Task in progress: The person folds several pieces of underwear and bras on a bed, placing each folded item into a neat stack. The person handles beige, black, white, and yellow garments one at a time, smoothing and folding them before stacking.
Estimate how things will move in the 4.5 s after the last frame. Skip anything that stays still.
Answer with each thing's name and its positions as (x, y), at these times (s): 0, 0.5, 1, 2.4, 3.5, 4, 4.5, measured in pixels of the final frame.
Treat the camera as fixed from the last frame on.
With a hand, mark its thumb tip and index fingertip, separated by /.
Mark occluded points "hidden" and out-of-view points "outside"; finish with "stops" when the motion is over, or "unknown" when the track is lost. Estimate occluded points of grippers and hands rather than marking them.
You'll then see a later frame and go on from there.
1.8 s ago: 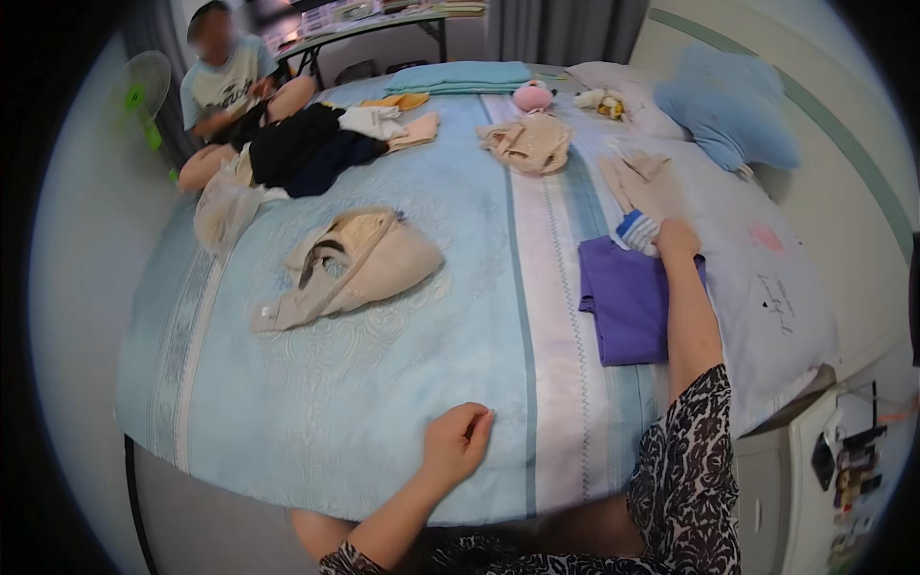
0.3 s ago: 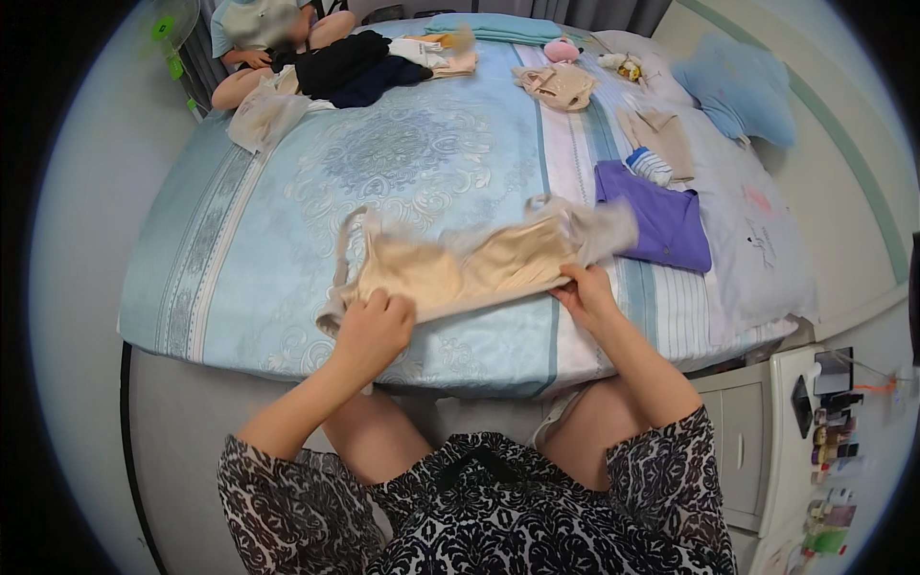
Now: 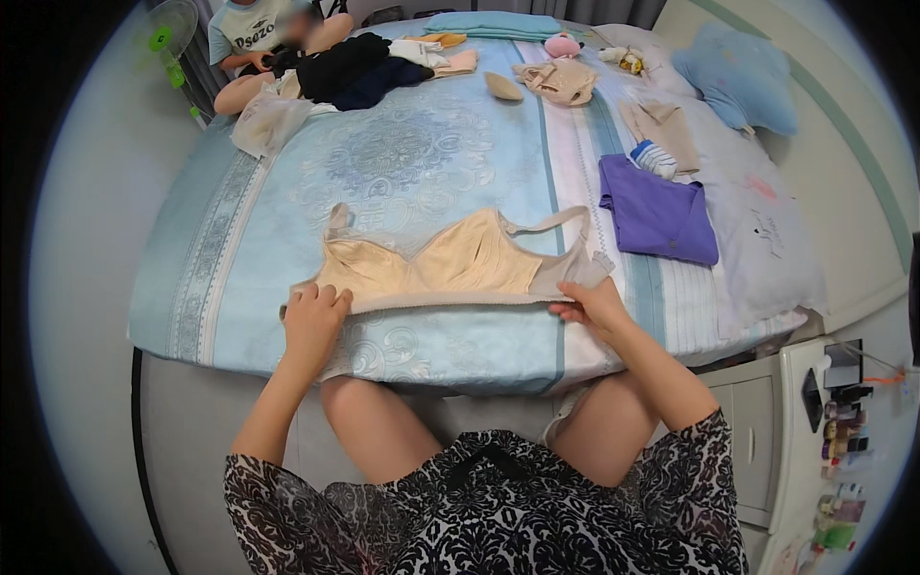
beige bra with gray band: (438, 267) (416, 276) (408, 268) (390, 257) (404, 266) (411, 263) (396, 266)
beige oval bra pad: (503, 88) (503, 88) (503, 88) (503, 88) (493, 154) (553, 199) (462, 238)
left hand: (339, 314)/(347, 293) (492, 296)/(492, 255) (469, 265)/(462, 251) (432, 234)/(433, 228) (468, 263)/(471, 249) (467, 260)/(476, 238) (452, 248)/(465, 221)
right hand: (562, 283)/(562, 278) (554, 236)/(563, 232) (520, 274)/(506, 265) (484, 291)/(475, 281) (526, 176)/(519, 161) (571, 222)/(577, 207) (490, 272)/(478, 260)

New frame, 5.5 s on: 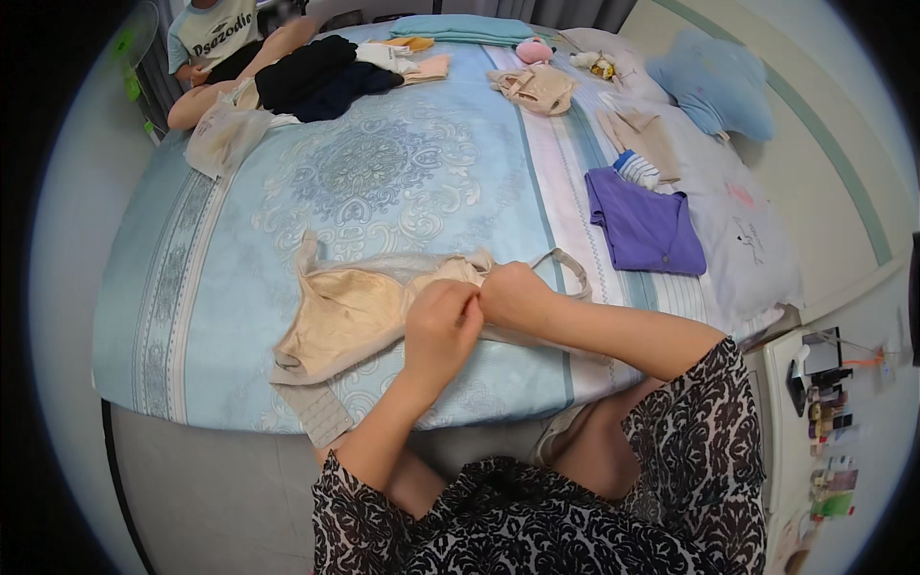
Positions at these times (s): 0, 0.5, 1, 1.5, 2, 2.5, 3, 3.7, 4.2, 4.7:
beige bra with gray band: (400, 302) (396, 311) (399, 312) (372, 309) (381, 311) (395, 311) (415, 318) (363, 359) (555, 405) (567, 130)
left hand: (472, 300)/(474, 293) (465, 300)/(467, 270) (472, 291)/(475, 260) (449, 260)/(452, 260) (451, 266)/(449, 266) (477, 323)/(468, 285) (485, 322)/(484, 281) (418, 411)/(392, 377) (425, 372)/(403, 330) (466, 246)/(444, 222)
right hand: (492, 310)/(490, 300) (522, 316)/(509, 307) (497, 312)/(498, 301) (493, 314)/(498, 310) (498, 338)/(495, 333) (503, 353)/(492, 322) (559, 365)/(555, 354) (435, 353)/(409, 344) (509, 292)/(451, 287) (583, 108)/(570, 108)

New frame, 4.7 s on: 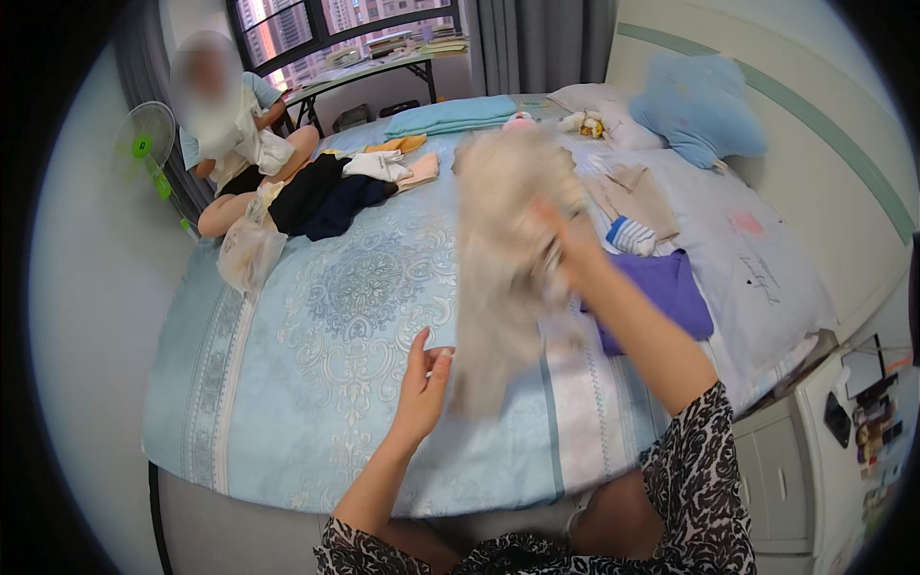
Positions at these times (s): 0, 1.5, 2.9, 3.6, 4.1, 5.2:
beige bra with gray band: (510, 237) (505, 347) (505, 347) (505, 347) (505, 347) (517, 321)
black bra: hidden (458, 380) (414, 371) (431, 412) (381, 448) (424, 449)
left hand: (445, 358)/(430, 334) (397, 350)/(435, 333) (342, 400)/(355, 381) (380, 512)/(379, 423) (323, 476)/(334, 441) (387, 454)/(383, 435)
right hand: (537, 200)/(530, 199) (500, 380)/(500, 365) (439, 458)/(425, 440) (394, 460)/(378, 395) (539, 282)/(538, 274) (549, 278)/(558, 265)

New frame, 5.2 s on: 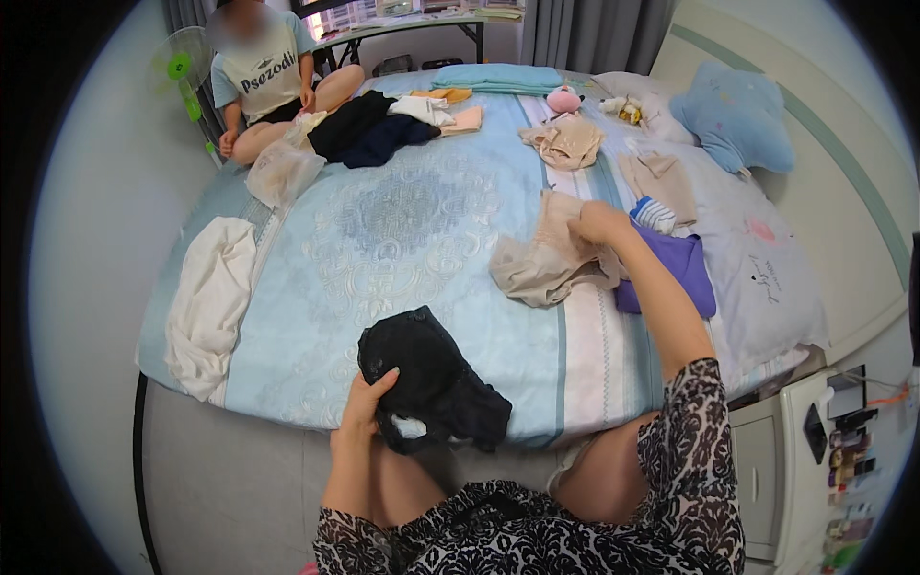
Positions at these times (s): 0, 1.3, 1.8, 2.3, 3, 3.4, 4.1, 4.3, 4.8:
beige bra with gray band: (549, 256) (409, 319) (513, 431) (497, 399) (494, 204) (481, 301) (478, 290) (472, 300) (526, 394)
black bra: (428, 381) hidden (468, 324) (433, 295) (383, 119) (511, 314) (515, 306) (449, 366) (451, 390)
pale peach lace bra: (563, 141) (563, 141) (563, 141) (563, 141) (563, 141) (563, 141) (592, 164) (560, 152) (463, 313)
left hand: (399, 373)/(395, 356) (394, 326)/(417, 302) (475, 395)/(476, 370) (495, 409)/(433, 329) (432, 211)/(427, 180) (441, 293)/(442, 280) (445, 296)/(445, 282) (445, 291)/(441, 274) (438, 301)/(445, 288)
right hand: (574, 235)/(583, 226) (437, 378)/(435, 340) (520, 399)/(559, 306) (537, 395)/(553, 278) (514, 181)/(506, 157) (534, 195)/(545, 193) (626, 129)/(621, 113) (582, 165)/(556, 143) (478, 316)/(476, 252)

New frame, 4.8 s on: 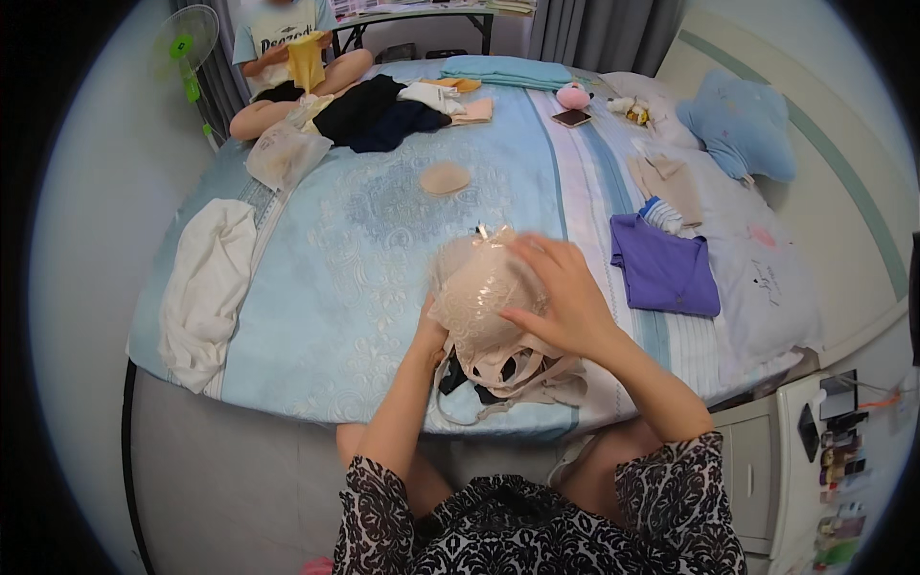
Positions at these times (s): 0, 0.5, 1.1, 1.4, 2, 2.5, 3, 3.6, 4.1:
beige bra with gray band: (553, 385) (474, 265) (559, 392) (546, 388) (503, 364) (513, 439) (600, 344) (666, 219) (631, 179)
black bra: (463, 379) (465, 386) (473, 386) (468, 390) (454, 323) (440, 406) (545, 294) (669, 144) hidden
pale peach lace bra: (486, 302) (511, 336) (490, 295) (476, 300) (462, 225) (431, 275) (472, 362) (634, 154) (646, 167)
left hand: (454, 289)/(460, 276) (477, 295)/(463, 274) (468, 295)/(478, 284) (442, 296)/(460, 288) (409, 199)/(438, 190) (326, 250)/(372, 227) (384, 333)/(406, 307) (562, 149)/(529, 114) (488, 358)/(503, 327)
right hand: (511, 305)/(514, 240) (539, 371)/(530, 320) (505, 245)/(509, 231) (495, 247)/(502, 228) (541, 273)/(493, 236) (493, 417)/(456, 380) (569, 331)/(519, 316) (629, 159)/(618, 141) (658, 170)/(666, 168)

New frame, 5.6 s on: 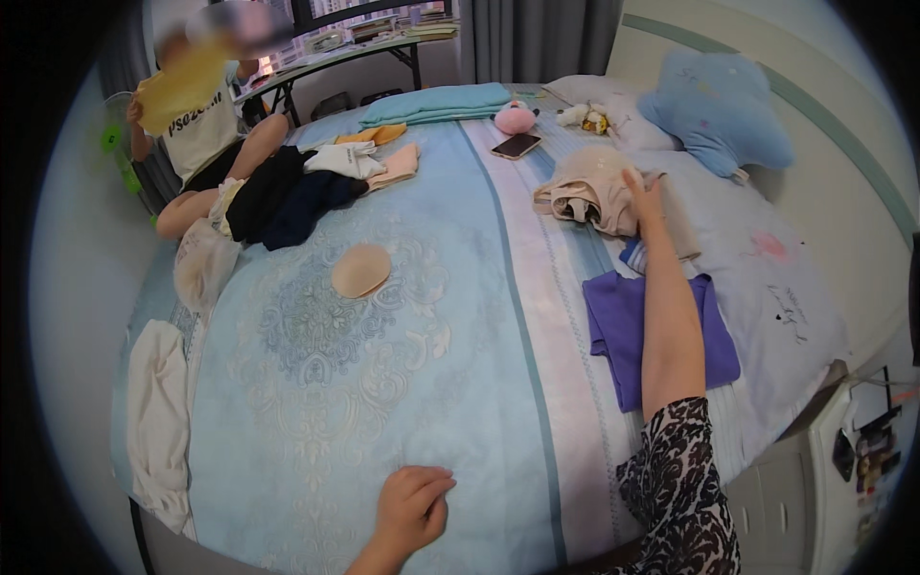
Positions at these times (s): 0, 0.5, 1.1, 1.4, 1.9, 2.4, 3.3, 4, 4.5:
beige bra with gray band: (578, 210) (539, 261) (398, 439) stops
black bra: hidden (533, 155) (439, 436) (436, 423) (369, 442) (326, 475) (346, 485) (331, 506) (347, 514)
pale peach lace bra: (592, 181) (511, 198) (556, 400) stops
beige round bra pad: (361, 270) (361, 270) (361, 270) (361, 270) (361, 270) (361, 270) (361, 270) (360, 271) (375, 395)
left hand: (440, 493)/(451, 484) (436, 486)/(448, 475) (387, 481)/(325, 451) (434, 448)/(415, 447) (263, 458)/(260, 433) (234, 522)/(236, 509) (401, 525)/(402, 503) (398, 496)/(379, 469) (375, 503)/(374, 493)
right hand: (621, 172)/(655, 177) (553, 197)/(543, 168) (500, 530)/(489, 519) (505, 469)/(504, 453) (490, 456)/(479, 428) (491, 347)/(493, 329) (499, 325)/(508, 308) (370, 281)/(360, 271) (395, 389)/(371, 388)

